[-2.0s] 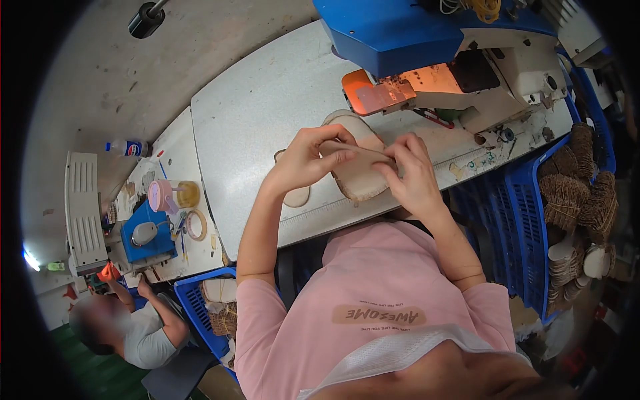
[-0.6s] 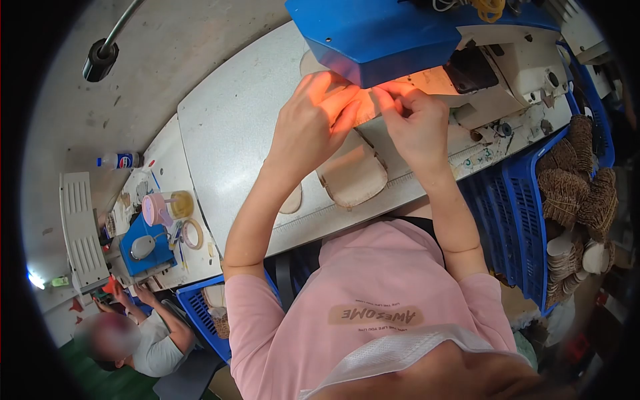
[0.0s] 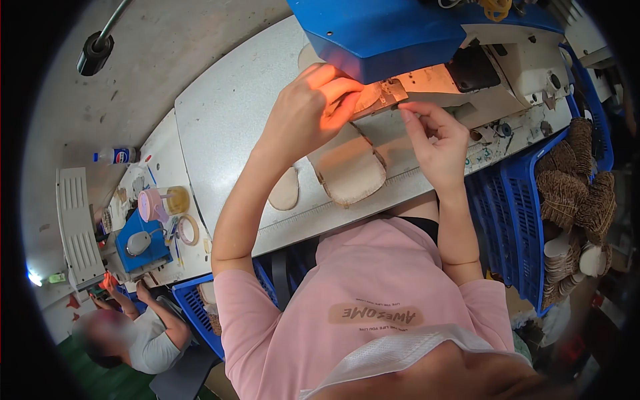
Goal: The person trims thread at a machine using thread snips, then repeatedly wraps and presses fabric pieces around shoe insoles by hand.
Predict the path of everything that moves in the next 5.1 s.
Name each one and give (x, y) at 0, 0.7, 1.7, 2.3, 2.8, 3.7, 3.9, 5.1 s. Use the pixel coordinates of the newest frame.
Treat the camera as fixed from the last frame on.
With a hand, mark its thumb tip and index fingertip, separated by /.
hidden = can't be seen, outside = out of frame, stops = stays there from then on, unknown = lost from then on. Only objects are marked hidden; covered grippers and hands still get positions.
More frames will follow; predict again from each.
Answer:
beige insole with leopard-print edge: (340, 85) (327, 94) (353, 104) (287, 182) (269, 177) stops
beige insole with leopard-print edge: (346, 162) (346, 162) (346, 162) (332, 155) (333, 128) (337, 111) (333, 109) (324, 90)
left hand: (352, 97)/(355, 91) (349, 112)/(357, 97) (350, 109)/(352, 83) (282, 178)/(280, 165) (341, 147)/(353, 125) (357, 139)/(364, 112) (355, 131)/(365, 108) (351, 104)/(354, 92)
right hand: (401, 114)/(401, 110) (371, 171)/(373, 146) (371, 169)/(374, 143) (367, 168)/(366, 162) (361, 135)/(369, 142) (377, 112)/(382, 112) (383, 108)/(388, 109) (359, 154)/(371, 139)

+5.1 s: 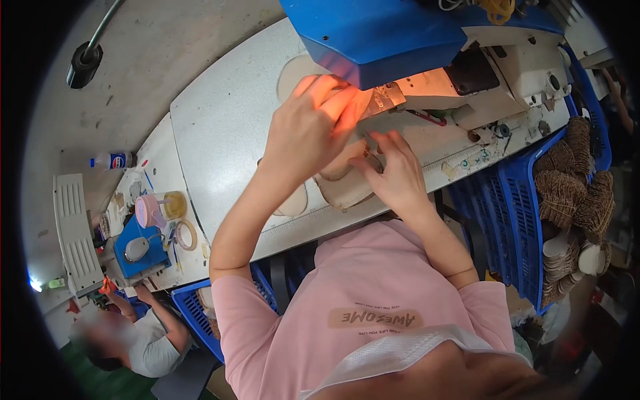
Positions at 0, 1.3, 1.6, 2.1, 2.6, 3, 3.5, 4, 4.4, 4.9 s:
beige insole with leopard-print edge: (320, 95) (355, 115) (277, 159) (287, 189) (287, 189) (287, 189) (287, 189) (287, 189) (287, 189) hidden
beige insole with leopard-print edge: (342, 165) (348, 180) (334, 162) (334, 118) (328, 91) (333, 87) (313, 93) (327, 100) (353, 117) (300, 143)
left hand: (347, 109)/(350, 96) (353, 119)/(353, 91) (281, 169)/(277, 147) (313, 155)/(319, 136) (345, 116)/(348, 91) (344, 106)/(352, 98) (348, 113)/(353, 97) (347, 113)/(352, 95) (358, 122)/(354, 94) (287, 154)/(292, 126)
right hand: (357, 159)/(369, 143) (370, 168)/(370, 154) (362, 166)/(361, 160) (378, 112)/(381, 107) (378, 97)/(380, 96) (392, 111)/(393, 101) (398, 124)/(393, 116) (388, 138)/(384, 128) (373, 163)/(374, 147) (366, 172)/(369, 144)

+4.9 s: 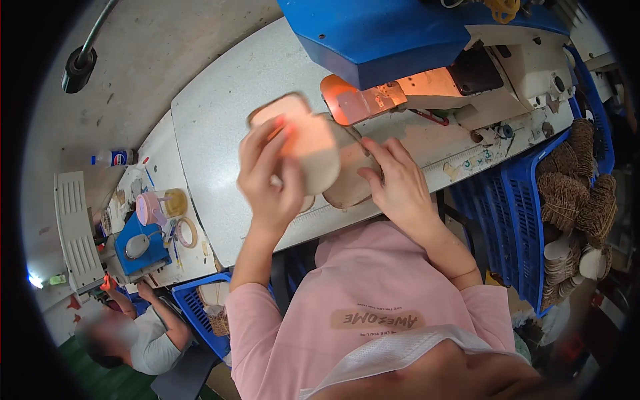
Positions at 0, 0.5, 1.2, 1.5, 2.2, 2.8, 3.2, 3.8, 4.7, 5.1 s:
beige insole with leopard-print edge: (298, 143) (290, 188) (298, 195) (298, 195) (298, 195) (298, 195) (298, 195) (298, 195) hidden hidden
beige insole with leopard-print edge: (347, 172) (333, 158) (332, 117) (326, 99) (334, 89) (318, 100) (321, 99) (351, 111) (293, 193) (293, 193)
beige insole with leopard-print edge: hidden hidden (349, 171) (349, 171) (349, 171) (349, 171) (349, 171) (349, 171) (315, 174) (333, 120)
left hand: (285, 154)/(291, 126) (292, 182)/(292, 166) (351, 142)/(353, 118) (348, 126)/(352, 103) (350, 107)/(353, 98) (351, 120)/(357, 104) (345, 114)/(355, 90) (352, 118)/(352, 88) (285, 185)/(277, 175) (351, 149)/(357, 121)
right hand: (365, 173)/(369, 144) (366, 168)/(364, 157) (379, 119)/(386, 120) (378, 107)/(383, 111) (395, 113)/(396, 107) (397, 127)/(395, 120) (385, 143)/(381, 138) (363, 165)/(368, 147) (352, 169)/(356, 163) (375, 122)/(384, 119)

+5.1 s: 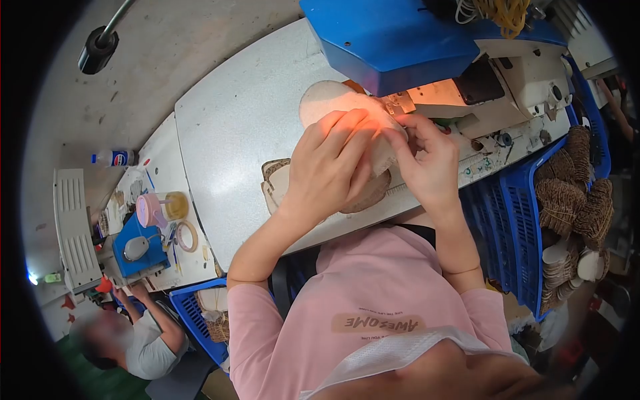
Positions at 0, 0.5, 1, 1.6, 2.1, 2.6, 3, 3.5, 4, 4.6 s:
beige insole with leopard-print edge: (350, 125) (345, 97) (354, 95) (344, 103) (365, 113) (364, 118) (298, 183) stops
beige insole with leopard-print edge: (368, 193) (368, 193) (368, 193) (368, 193) (368, 193) (368, 193) (341, 170) (352, 132) (344, 102) (350, 93)
left hand: (362, 154)/(370, 128) (356, 122)/(363, 100) (353, 114)/(364, 103) (357, 127)/(366, 109) (369, 131)/(367, 104) (342, 125)/(348, 98) (283, 196)/(285, 181) (356, 158)/(370, 134) (354, 135)/(366, 110) (348, 112)/(362, 102)
right hand: (386, 129)/(394, 126) (388, 103)/(388, 100) (401, 124)/(401, 116) (402, 139)/(399, 132) (396, 149)/(393, 141) (368, 169)/(371, 151) (364, 171)/(364, 163) (384, 128)/(393, 119) (390, 113)/(390, 109) (404, 128)/(406, 118)

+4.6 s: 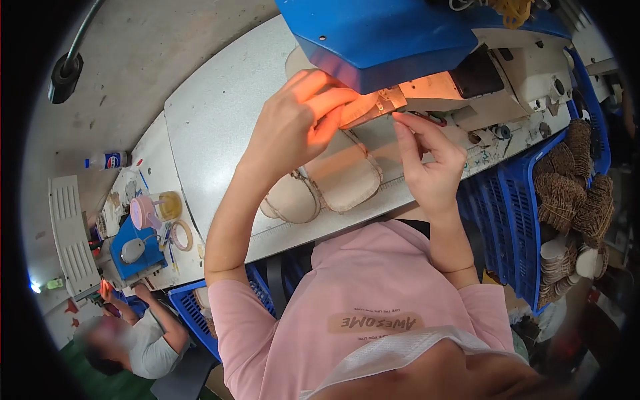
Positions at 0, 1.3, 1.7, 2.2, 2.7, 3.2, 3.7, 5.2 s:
beige insole with leopard-print edge: (332, 90) (349, 115) (274, 166) (292, 196) stops
beige insole with leopard-print edge: (343, 171) (343, 171) (337, 165) (336, 144) (333, 114) (329, 95) (331, 92) (352, 116)
left hand: (334, 108)/(348, 97) (345, 117)/(349, 89) (268, 176)/(268, 150) (300, 190)/(309, 177) (347, 138)/(356, 111) (344, 119)/(350, 98) (346, 112)/(350, 97) (351, 121)/(353, 95)
right hand: (394, 125)/(396, 113) (360, 168)/(364, 152) (361, 164)/(361, 153) (365, 139)/(374, 134) (381, 113)/(386, 112) (375, 98)/(379, 98) (377, 97)/(382, 93) (364, 173)/(368, 146)

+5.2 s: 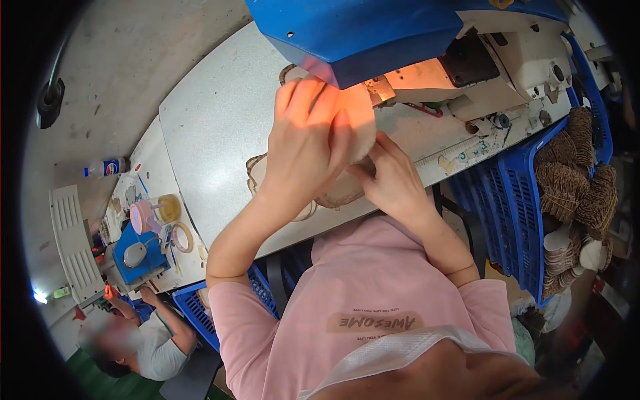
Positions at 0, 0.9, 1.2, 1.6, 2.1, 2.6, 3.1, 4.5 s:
beige insole with leopard-print edge: (335, 112) (275, 192) (275, 192) (275, 192) (275, 192) (275, 192) (275, 192) hidden
beige insole with leopard-print edge: (341, 185) (321, 161) (348, 164) (339, 207) (320, 135) (309, 91) (316, 88) (311, 127)
stack of beige insoles: (341, 188) (321, 168) (348, 170) (357, 178) stops
left hand: (336, 117)/(337, 90) (308, 194)/(301, 175) (338, 199)/(325, 175) (325, 198)/(317, 174) (341, 140)/(350, 115) (326, 114)/(332, 92) (318, 104)/(329, 92) (304, 142)/(307, 110)
right hand: (356, 168)/(358, 141) (356, 163)/(352, 142) (385, 169)/(383, 159) (380, 184)/(372, 179) (374, 114)/(379, 107) (363, 93)/(362, 86) (383, 119)/(380, 111) (373, 163)/(379, 141)

